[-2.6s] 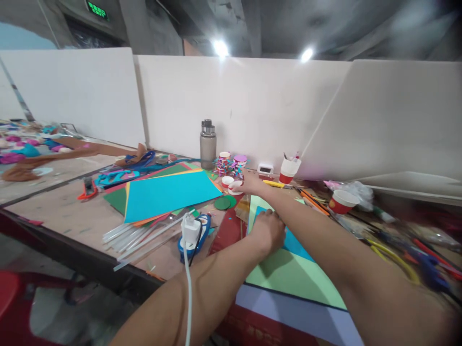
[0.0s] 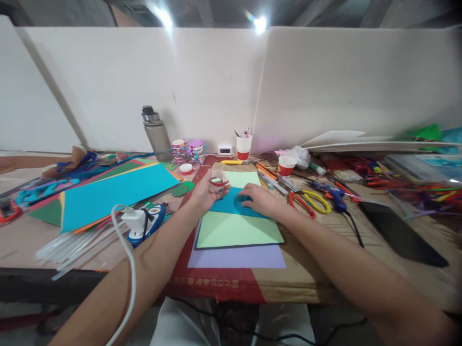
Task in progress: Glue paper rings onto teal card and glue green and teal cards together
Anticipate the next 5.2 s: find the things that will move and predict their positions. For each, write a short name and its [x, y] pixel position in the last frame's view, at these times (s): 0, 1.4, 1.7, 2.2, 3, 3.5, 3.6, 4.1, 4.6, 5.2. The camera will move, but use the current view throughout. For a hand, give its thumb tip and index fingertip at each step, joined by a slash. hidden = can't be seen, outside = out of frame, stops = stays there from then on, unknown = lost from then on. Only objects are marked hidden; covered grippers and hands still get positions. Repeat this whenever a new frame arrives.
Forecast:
red paper cup ring: [217, 184] [216, 186] [217, 183] [233, 188] [236, 181] [239, 180] [240, 178] [253, 173] [250, 173] [243, 175]
white paper ring: hidden hidden hidden hidden [231, 184] [232, 183] [232, 183] [222, 180] [213, 169] [226, 192]
left hand: [211, 169]/[223, 175] [214, 172]/[220, 177] [214, 171]/[222, 174] [225, 172]/[238, 176] [228, 175]/[240, 178] [231, 176]/[237, 173] [230, 175]/[237, 173] [221, 170]/[225, 171] [220, 171]/[214, 165] [230, 204]/[231, 179]

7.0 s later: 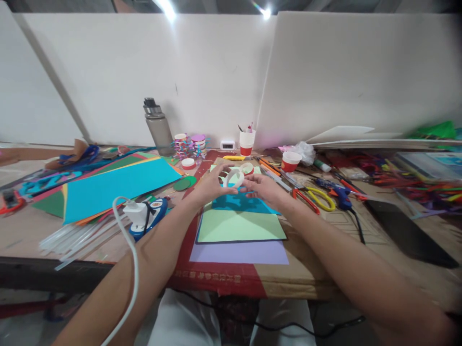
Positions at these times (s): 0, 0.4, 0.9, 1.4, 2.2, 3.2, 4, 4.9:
white paper ring: [234, 179] [240, 178] [234, 176] [238, 183] [228, 194] stops
white paper ring: hidden [243, 176] [256, 173] [260, 175] [266, 179] stops
left hand: [238, 193]/[235, 166] [239, 180]/[236, 182] [233, 174]/[229, 177] [235, 178]/[231, 181] [232, 203]/[232, 182] [226, 205]/[230, 185] [225, 204]/[229, 189] [222, 168]/[222, 174]
right hand: [242, 181]/[242, 183] [242, 183]/[246, 186] [261, 178]/[261, 181] [242, 195]/[242, 170] [236, 202]/[238, 183] [239, 207]/[238, 189] [235, 205]/[236, 193] [267, 161]/[264, 158]

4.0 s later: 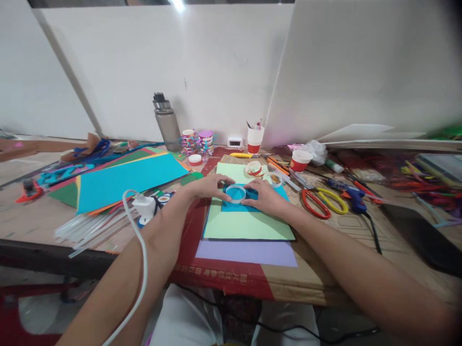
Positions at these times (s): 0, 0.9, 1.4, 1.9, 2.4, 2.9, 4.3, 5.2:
blue hot glue gun: [352, 195] [352, 195] [352, 195] [384, 167] [429, 129] [400, 139] [349, 182] hidden
scissors with red and yellow handles: [315, 193] [315, 193] [315, 193] [315, 193] [315, 193] [315, 193] [315, 193] [329, 179]
left hand: [231, 201]/[235, 186] [229, 164]/[229, 171] [224, 164]/[227, 171] [224, 164]/[227, 173] [223, 165]/[227, 173] [224, 164]/[227, 172] [225, 169]/[228, 174] [227, 164]/[228, 168]
right hand: [241, 202]/[242, 190] [276, 158]/[273, 155] [346, 172]/[348, 175] unknown

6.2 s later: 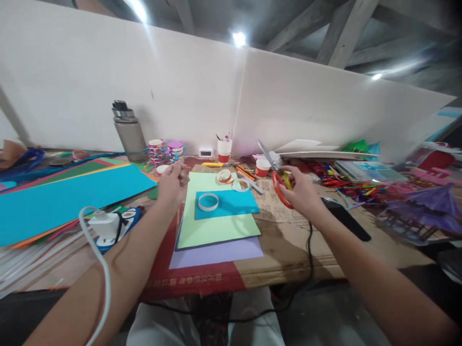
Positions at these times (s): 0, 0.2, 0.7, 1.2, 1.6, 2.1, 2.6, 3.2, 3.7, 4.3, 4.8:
blue hot glue gun: hidden hidden [300, 190] [300, 190] [300, 190] [300, 190] [300, 190] [300, 190] [300, 190] [300, 186] [318, 170]
scissors with red and yellow handles: [279, 175] [291, 176] [283, 201] [276, 200] [280, 202] stops
left hand: [182, 159]/[184, 168] [179, 161]/[181, 174] [202, 177]/[200, 183] [207, 182]/[204, 188] [211, 186]/[207, 189] [212, 210]/[211, 194] [210, 212]/[211, 195] [210, 210]/[210, 193] stops
right hand: [278, 184]/[279, 170] [291, 186]/[292, 172] [282, 205]/[288, 202] [268, 196]/[272, 195] [252, 185]/[251, 189] [257, 184]/[255, 187] [255, 186]/[253, 189] [254, 187]/[252, 190] [273, 176]/[270, 176] [295, 193]/[301, 198] [311, 177]/[309, 173]

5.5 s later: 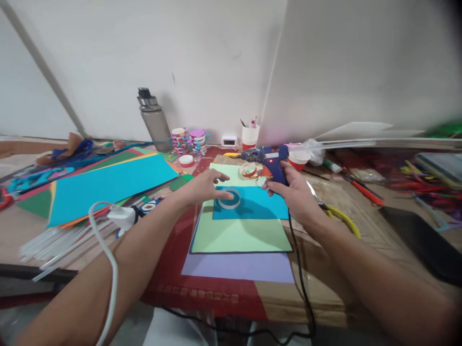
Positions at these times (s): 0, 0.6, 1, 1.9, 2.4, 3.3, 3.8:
blue hot glue gun: [270, 160] [261, 169] [263, 163] [262, 164] [261, 167] [260, 165] [252, 176]
left hand: [234, 197]/[230, 181] [238, 205]/[231, 179] [236, 207]/[229, 180] [233, 204]/[229, 181] [233, 205]/[231, 182] stops
right hand: [268, 181]/[271, 162] [263, 190]/[264, 178] [267, 188]/[267, 176] [267, 189]/[269, 174] [266, 193]/[266, 175] [267, 191]/[268, 171] [265, 196]/[262, 181]

